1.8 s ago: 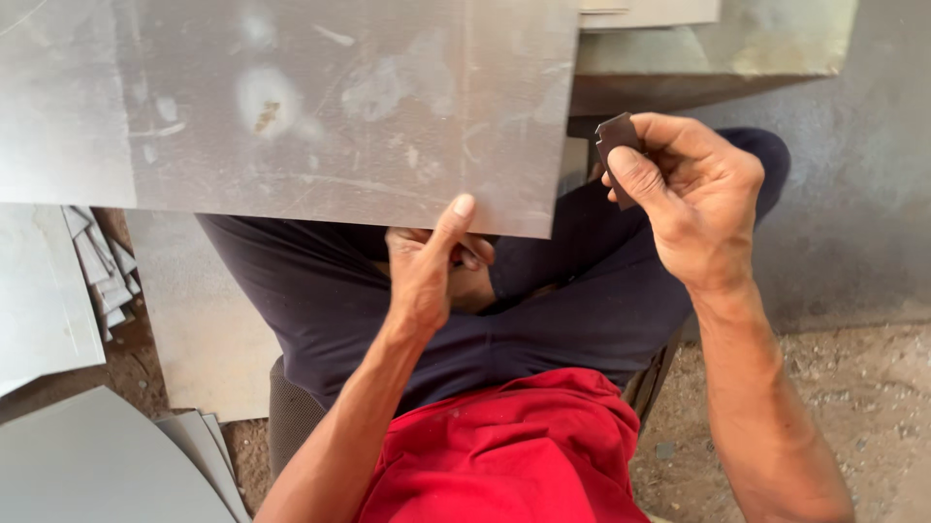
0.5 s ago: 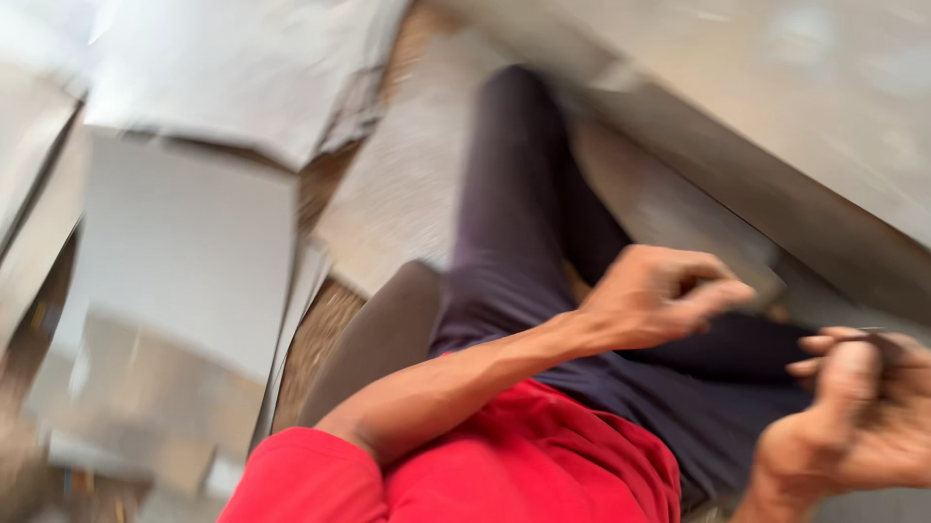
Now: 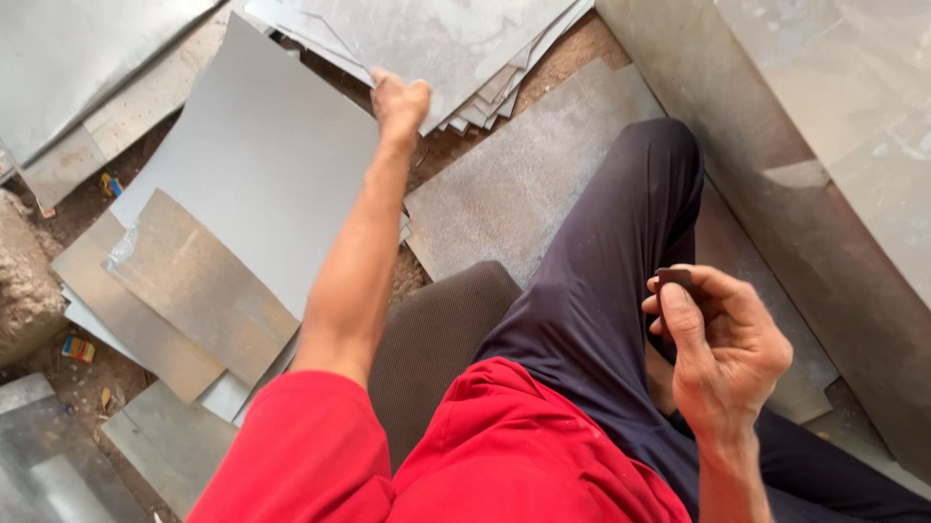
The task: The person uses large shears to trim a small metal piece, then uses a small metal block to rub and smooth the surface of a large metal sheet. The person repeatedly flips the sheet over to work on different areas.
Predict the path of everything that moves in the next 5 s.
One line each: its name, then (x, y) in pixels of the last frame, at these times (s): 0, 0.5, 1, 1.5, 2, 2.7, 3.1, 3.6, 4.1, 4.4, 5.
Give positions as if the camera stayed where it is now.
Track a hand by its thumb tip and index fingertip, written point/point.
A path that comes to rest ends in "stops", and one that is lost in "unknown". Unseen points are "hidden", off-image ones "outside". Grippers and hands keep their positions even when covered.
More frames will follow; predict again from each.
small dark metal block: (673, 285) (752, 296) outside (900, 304) (875, 301) (845, 371) outside outside outside outside outside
large metal sheet with white blotches: (851, 102) (851, 102) (851, 102) (851, 102) (851, 102) (851, 102) (851, 102) outside outside outside outside
scratched rectangular metal sheet: (429, 36) outside (499, 112) (630, 140) (643, 146) outside (780, 193) stops
left hand: (432, 75)/(402, 69) outside (608, 265)/(614, 265) (732, 304)/(728, 295) (726, 305)/(723, 292) (425, 48)/(412, 33) (893, 302)/outside (902, 373)/outside (896, 387)/outside (902, 377)/outside (879, 347)/outside
right hand: (682, 291)/(687, 275) (763, 294)/(760, 273) outside (904, 303)/(916, 305) (878, 303)/(887, 304) (839, 370)/(854, 358) outside outside outside outside outside

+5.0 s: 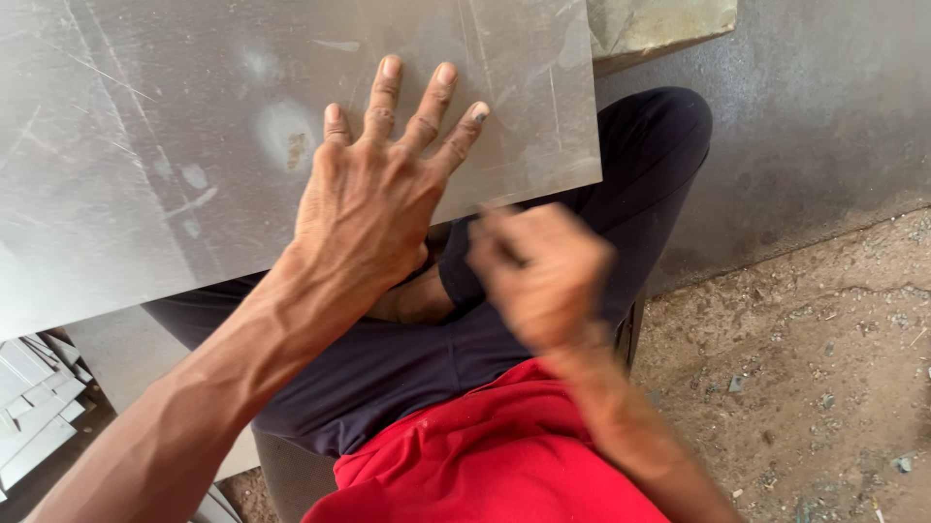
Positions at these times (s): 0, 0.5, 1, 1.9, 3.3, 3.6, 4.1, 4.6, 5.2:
small dark metal block: (496, 221) (513, 95) (508, 118) (524, 162) (468, 191) (627, 155) (472, 217) (460, 121) (438, 249)
large metal sheet with white blotches: (276, 123) (190, 108) (180, 96) (235, 136) (281, 140) (260, 140) (278, 135) (175, 152) (172, 133)
left hand: (398, 214)/(474, 122) (382, 194)/(434, 140) (380, 211)/(435, 151) (303, 265)/(377, 203) (370, 239)/(430, 125) (371, 249)/(419, 137) (380, 245)/(428, 138) (303, 236)/(366, 157) (316, 245)/(366, 171)
right hand: (529, 198)/(537, 177) (523, 110)/(522, 105) (525, 137)/(506, 125) (540, 175)/(544, 153) (468, 185)/(475, 180) (602, 129)/(599, 119) (487, 205)/(495, 197) (472, 143)/(475, 127) (447, 196)/(443, 194)

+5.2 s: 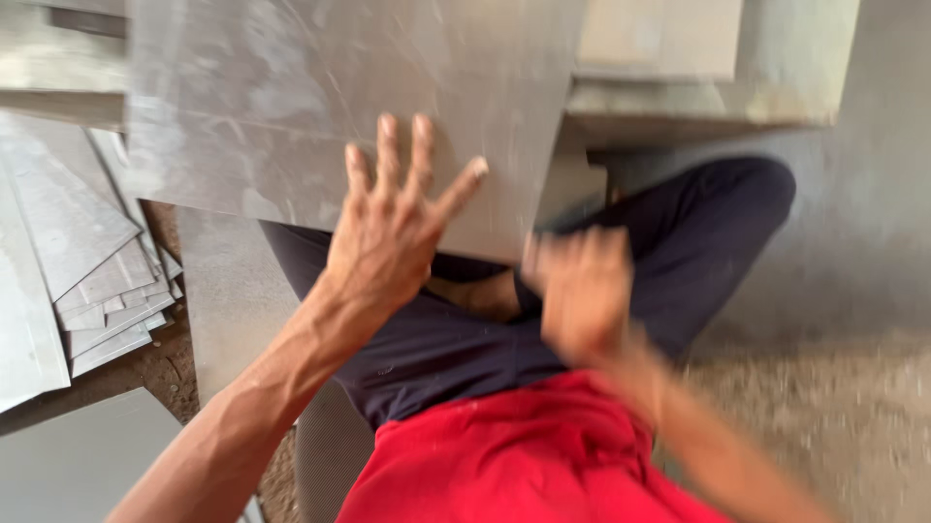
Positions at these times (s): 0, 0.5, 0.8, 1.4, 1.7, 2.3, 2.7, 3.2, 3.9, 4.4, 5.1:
small dark metal block: (529, 250) (716, 248) (650, 149) (636, 172) (680, 234) (774, 212) (687, 254) (635, 186) (542, 285) (675, 231) (574, 110)
large metal sheet with white blotches: (349, 94) (360, 108) (346, 102) (378, 101) (400, 110) (409, 114) (398, 126) (360, 98) (338, 74) (386, 105) (397, 131)
left hand: (411, 223)/(478, 166) (479, 224)/(538, 111) (432, 241)/(516, 193) (456, 236)/(545, 186) (504, 203)/(595, 142) (497, 217)/(581, 156) (500, 223)/(580, 156) (419, 205)/(520, 154) (429, 225)/(494, 170) (434, 250)/(480, 140) (433, 240)/(499, 183)
right hand: (551, 204)/(547, 201) (725, 251)/(725, 225) (671, 173)/(682, 163) (622, 197)/(622, 188) (665, 265)/(669, 255) (753, 216)/(745, 204) (656, 238)/(667, 224) (645, 217)/(660, 202) (564, 258)/(557, 231) (674, 230)/(675, 209) (586, 142)/(573, 132)

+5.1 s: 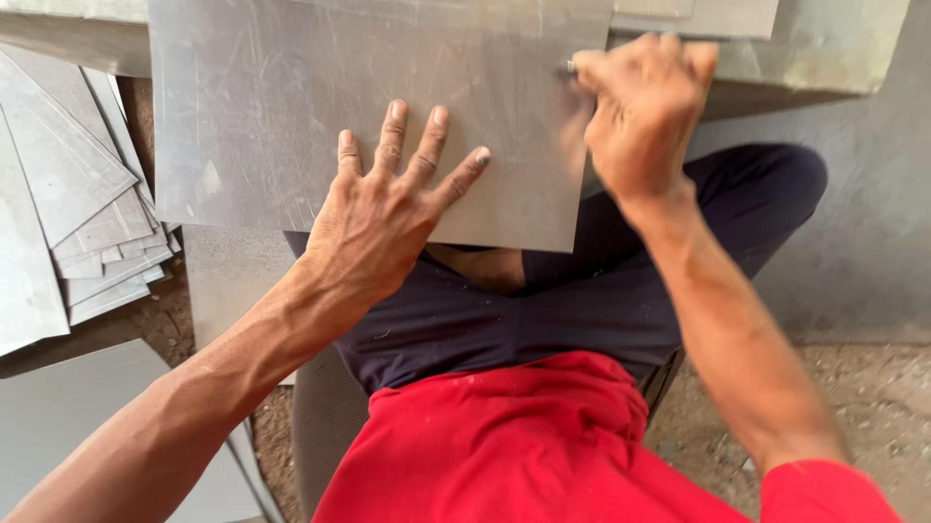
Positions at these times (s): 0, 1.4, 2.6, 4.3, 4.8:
small dark metal block: (570, 68) (639, 199) (522, 139) (567, 297) (680, 137)
large metal sheet with white blotches: (371, 94) (393, 81) (308, 60) outside outside
large metal sheet with a crease line: hidden hidden hidden outside (308, 33)
left hand: (416, 217)/(486, 153) (452, 189)/(521, 106) (336, 200)/(417, 140) outside (461, 194)/(537, 78)
right hand: (584, 106)/(570, 94) (636, 203)/(650, 188) (534, 144)/(517, 134) (557, 271)/(536, 253) (679, 145)/(693, 118)

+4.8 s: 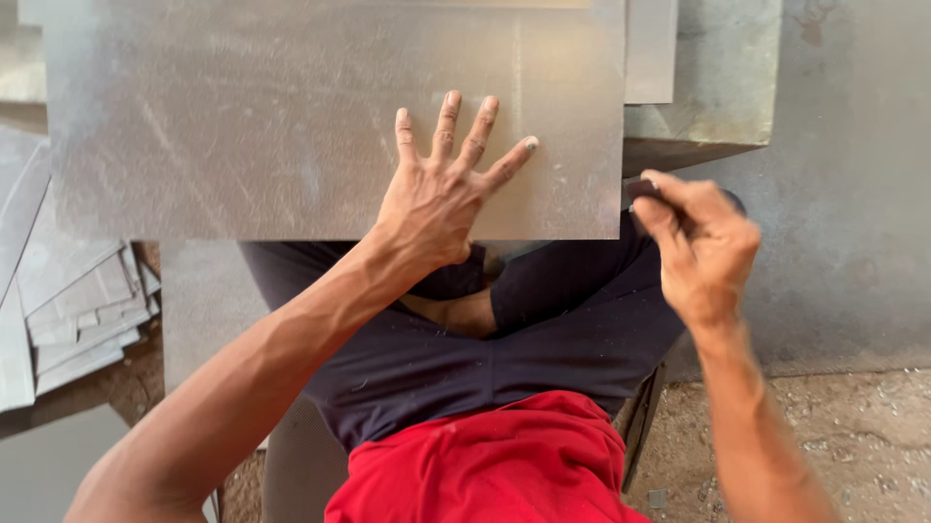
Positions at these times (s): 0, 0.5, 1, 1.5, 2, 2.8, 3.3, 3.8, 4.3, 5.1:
small dark metal block: (640, 189) (575, 201) (548, 301) (530, 214) (656, 232) (607, 122) (594, 131) (552, 283) (625, 192) (544, 273)
large metal sheet with a crease line: (335, 109) (349, 93) (373, 104) (390, 106) (402, 104) (351, 84) (337, 77) (334, 65) (417, 94) (400, 90)
left hand: (459, 238)/(521, 142) (459, 228)/(533, 142) (476, 213)/(557, 142) (510, 204)/(581, 129) (500, 206)/(569, 144) (466, 199)/(528, 152) (469, 203)/(523, 153) (460, 216)/(518, 165) (413, 220)/(482, 170) (452, 213)/(516, 155)
right hand: (640, 196)/(649, 174) (603, 163)/(584, 165) (586, 291)/(580, 290) (576, 207)/(585, 203) (659, 250)/(665, 231) (609, 138)/(609, 131) (608, 152)/(602, 148) (577, 250)/(564, 241) (639, 206)/(642, 192) (543, 263)/(537, 259)

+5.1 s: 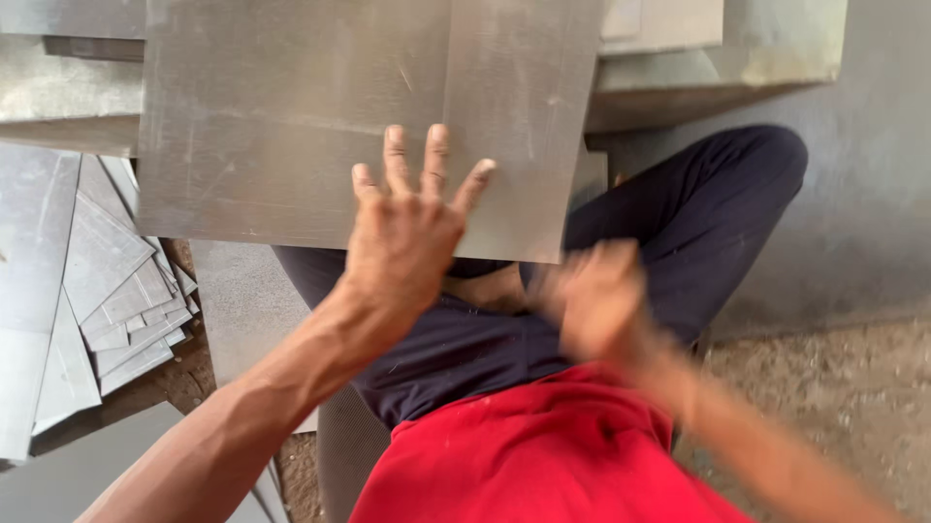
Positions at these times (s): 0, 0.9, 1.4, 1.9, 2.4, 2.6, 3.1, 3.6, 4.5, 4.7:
small dark metal block: (541, 283) (713, 227) (500, 264) (550, 116) (548, 152) (545, 303) (669, 166) (557, 114) (643, 182) (535, 221)
large metal sheet with a crease line: (364, 102) (399, 118) (407, 111) (339, 110) (332, 99) (340, 127) (275, 112) (283, 131) (344, 140) (363, 148)
left hand: (437, 226)/(498, 157) (453, 240)/(525, 167) (465, 240)/(532, 163) (420, 222)/(478, 165) (421, 215)/(476, 159) (320, 261)/(411, 240) (408, 208)/(477, 141) (400, 234)/(464, 168) (465, 219)/(527, 133) (471, 236)/(539, 134)
right hand: (538, 273)/(532, 269) (696, 195)/(689, 190) (621, 232)/(627, 218) (559, 129)/(555, 121) (550, 169)/(537, 159) (578, 305)/(573, 302) (656, 188)/(658, 150) (580, 139)/(575, 143) (645, 188)/(655, 175) (575, 206)/(582, 199)

